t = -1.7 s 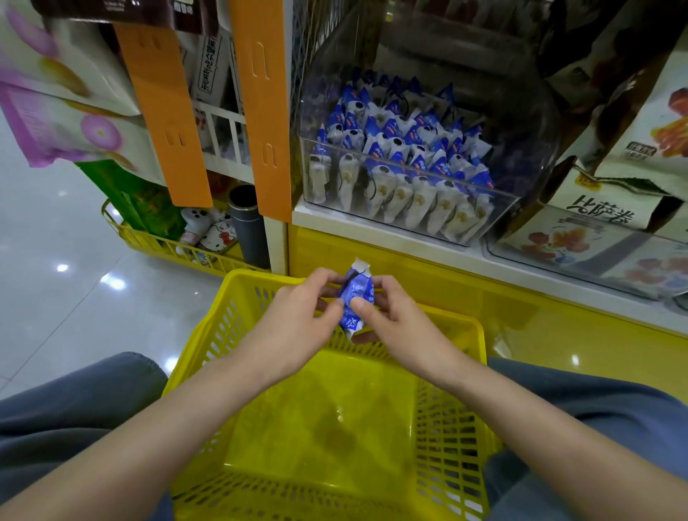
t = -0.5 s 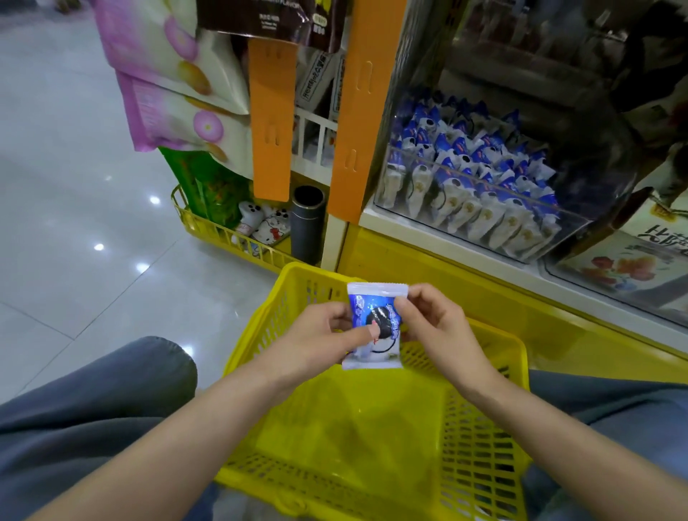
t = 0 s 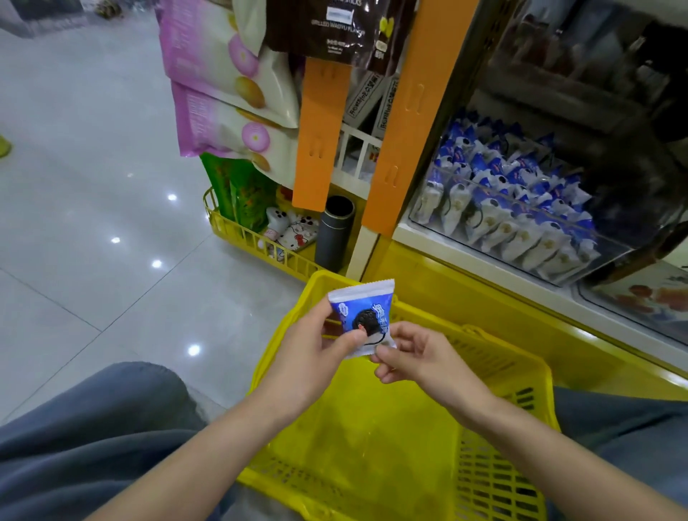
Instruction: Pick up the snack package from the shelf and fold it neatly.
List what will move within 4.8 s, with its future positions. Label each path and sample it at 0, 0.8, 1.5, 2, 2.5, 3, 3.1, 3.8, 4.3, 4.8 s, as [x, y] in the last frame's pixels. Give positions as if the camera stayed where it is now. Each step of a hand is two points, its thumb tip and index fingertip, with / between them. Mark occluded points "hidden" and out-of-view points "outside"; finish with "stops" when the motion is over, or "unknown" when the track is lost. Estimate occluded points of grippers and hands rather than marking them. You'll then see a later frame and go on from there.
blue and white cookie packet: [364, 318] [434, 258] [434, 269] [477, 261] [527, 154] [467, 206] [468, 210] [476, 214] stops
blue and white cookie packet: [482, 217] [482, 215] [483, 281] [470, 318] [451, 285] [440, 260] [440, 260] [456, 293] [460, 330] [481, 297]
left hand: [365, 328]/[368, 305] [438, 252]/[435, 247] [441, 260]/[449, 270] [489, 307]/[480, 276] [467, 267]/[462, 255] [455, 245]/[445, 230] [454, 244]/[442, 229] [471, 277]/[462, 260] [458, 288]/[453, 303] [478, 309]/[463, 294]
right hand: [373, 350]/[368, 339] [468, 182]/[483, 195] [499, 255]/[499, 256] [497, 257]/[490, 261] [546, 133]/[543, 151] [459, 176]/[474, 184] [462, 183]/[464, 183] [483, 230]/[475, 228] [462, 296]/[465, 300] [508, 283]/[511, 287]

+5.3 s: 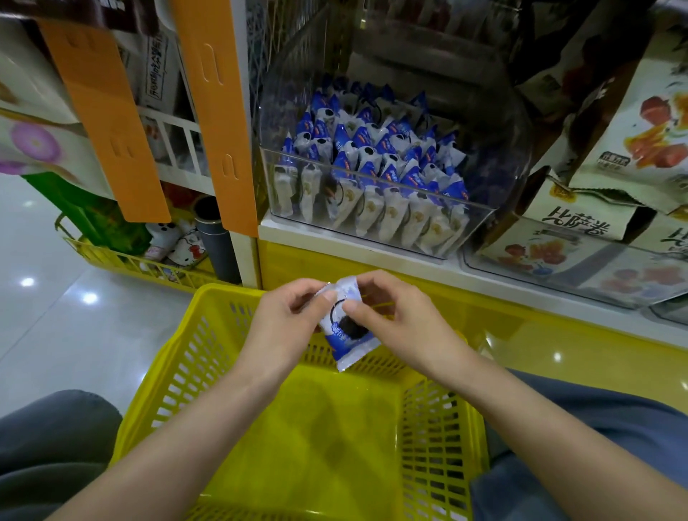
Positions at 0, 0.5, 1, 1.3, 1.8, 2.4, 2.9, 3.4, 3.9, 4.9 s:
blue and white cookie packet: [346, 322] [355, 325] [327, 287] [327, 279] [348, 282] [352, 294] [336, 314] [341, 297] [340, 314] [294, 238]
left hand: [335, 289]/[345, 293] [341, 290]/[345, 291] [294, 263]/[337, 286] [313, 267]/[324, 270] [352, 298]/[338, 271] [335, 289]/[336, 277] [327, 289]/[316, 296] [352, 299]/[355, 279] [338, 272]/[357, 288] [306, 235]/[291, 213]
right hand: [338, 302]/[337, 290] [351, 281]/[349, 288] [340, 309]/[336, 309] [332, 300]/[340, 272] [359, 277]/[342, 278] [342, 293]/[345, 277] [327, 317]/[326, 289] [326, 326]/[349, 273] [361, 271]/[360, 284] [327, 158]/[362, 169]

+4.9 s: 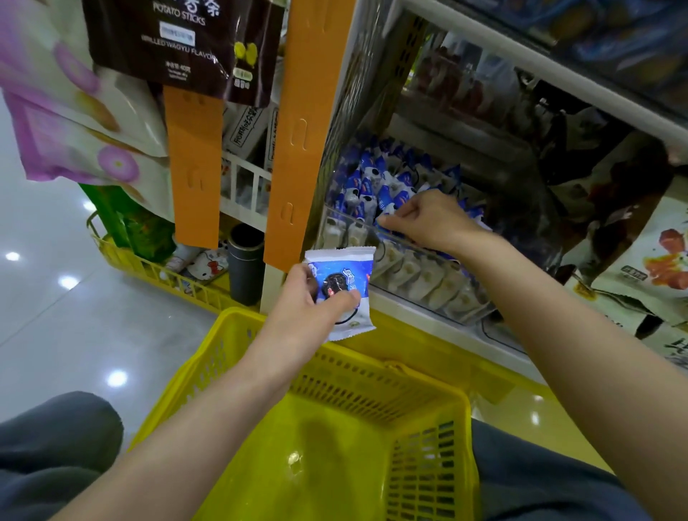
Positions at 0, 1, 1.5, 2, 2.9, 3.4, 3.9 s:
blue and white cookie packet: [376, 242] [377, 267] [334, 304] [336, 297] [350, 360] [375, 335] [344, 352]
blue and white cookie packet: [342, 291] [359, 326] [426, 184] [374, 244] [383, 249] stops
left hand: [356, 292]/[341, 266] [386, 309]/[399, 285] [342, 289]/[343, 300] [342, 279]/[342, 276] [366, 326]/[370, 335] [388, 347]/[373, 333] [359, 335]/[366, 328]
right hand: [375, 218]/[401, 230] [395, 268]/[396, 251] [433, 171]/[437, 179] [369, 217]/[397, 224] [363, 346]/[366, 334] [399, 312]/[400, 319] [350, 354]/[361, 323]

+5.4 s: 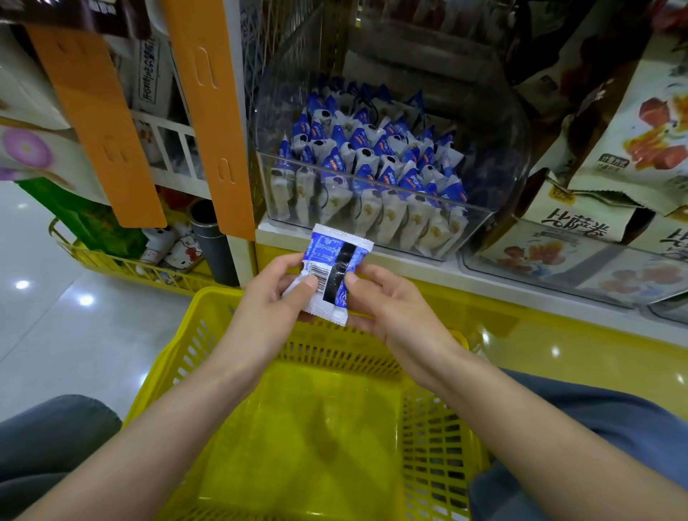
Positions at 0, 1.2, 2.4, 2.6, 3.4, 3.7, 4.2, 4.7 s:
blue and white cookie packet: [331, 274] [322, 299] [304, 230] [299, 226] [333, 213] [388, 134] [380, 191] [363, 201]
blue and white cookie packet: [367, 206] [367, 206] [367, 206] [367, 195] [312, 283] [303, 267] stops
left hand: [314, 273]/[325, 253] [307, 273]/[327, 277] [298, 225]/[304, 217] [289, 219]/[292, 212] [337, 244]/[352, 228] [324, 229]/[333, 223] [312, 237]/[306, 235] [309, 237]/[303, 236]
right hand: [340, 276]/[333, 265] [313, 309]/[328, 277] [360, 175]/[379, 183] [362, 160]/[375, 174] [328, 211]/[314, 220] [393, 105]/[387, 119] [366, 158]/[385, 168] [346, 146]/[362, 160]

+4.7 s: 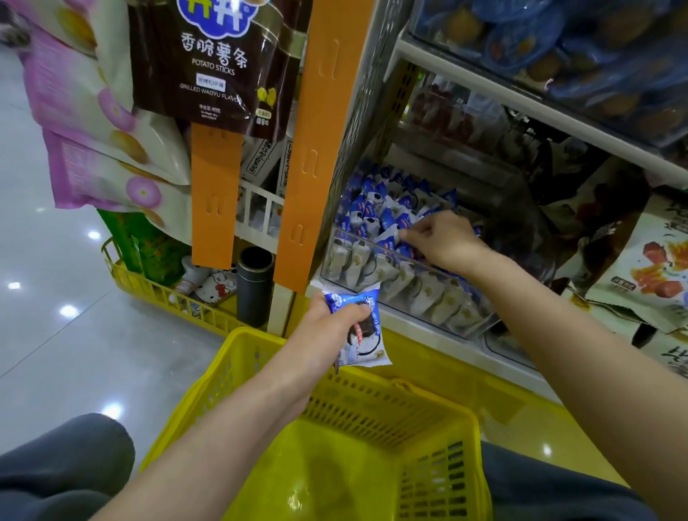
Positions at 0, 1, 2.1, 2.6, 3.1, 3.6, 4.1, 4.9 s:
blue and white cookie packet: [358, 328] [367, 382] [367, 379] [401, 343] [362, 331] [378, 347] [372, 357] [374, 381]
left hand: [368, 304]/[359, 300] [370, 335]/[365, 355] [373, 341]/[371, 360] [357, 333]/[361, 341] [359, 329]/[361, 317] [388, 348]/[377, 322] [361, 340]/[372, 333] [363, 344]/[375, 357]
right hand: [398, 229]/[407, 240] [367, 347]/[367, 349] [375, 347]/[378, 355] [408, 325]/[407, 329] [384, 347]/[381, 342] [375, 347]/[375, 347] [361, 362]/[370, 336] [376, 349]/[382, 338]

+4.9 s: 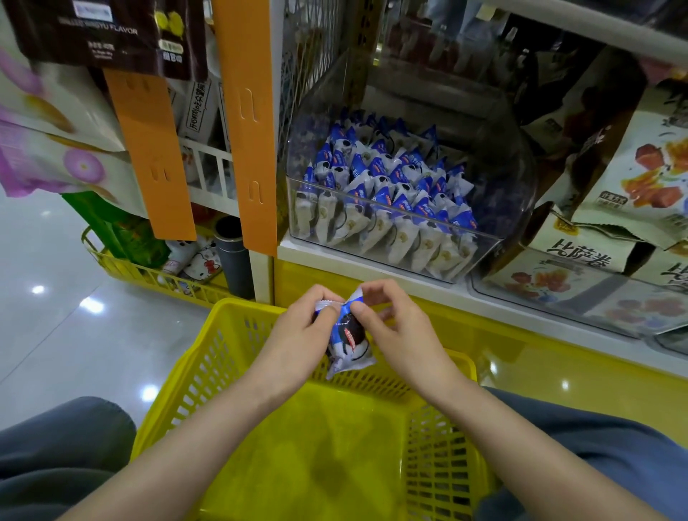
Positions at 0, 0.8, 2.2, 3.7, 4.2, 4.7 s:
blue and white cookie packet: [347, 335] [342, 338] [346, 326] [320, 259] [344, 239] [430, 164]
blue and white cookie packet: [402, 235] [402, 235] [402, 235] [427, 142] [325, 284] [327, 281]
left hand: [334, 300]/[347, 311] [344, 295]/[342, 301] [356, 308]/[351, 301] [318, 249]/[325, 242] [350, 266]/[362, 246] [339, 252]/[343, 239]
right hand: [348, 303]/[353, 291] [350, 303]/[350, 308] [356, 296]/[356, 300] [449, 101]/[452, 104] [366, 225]/[366, 207] [434, 134]/[443, 145]

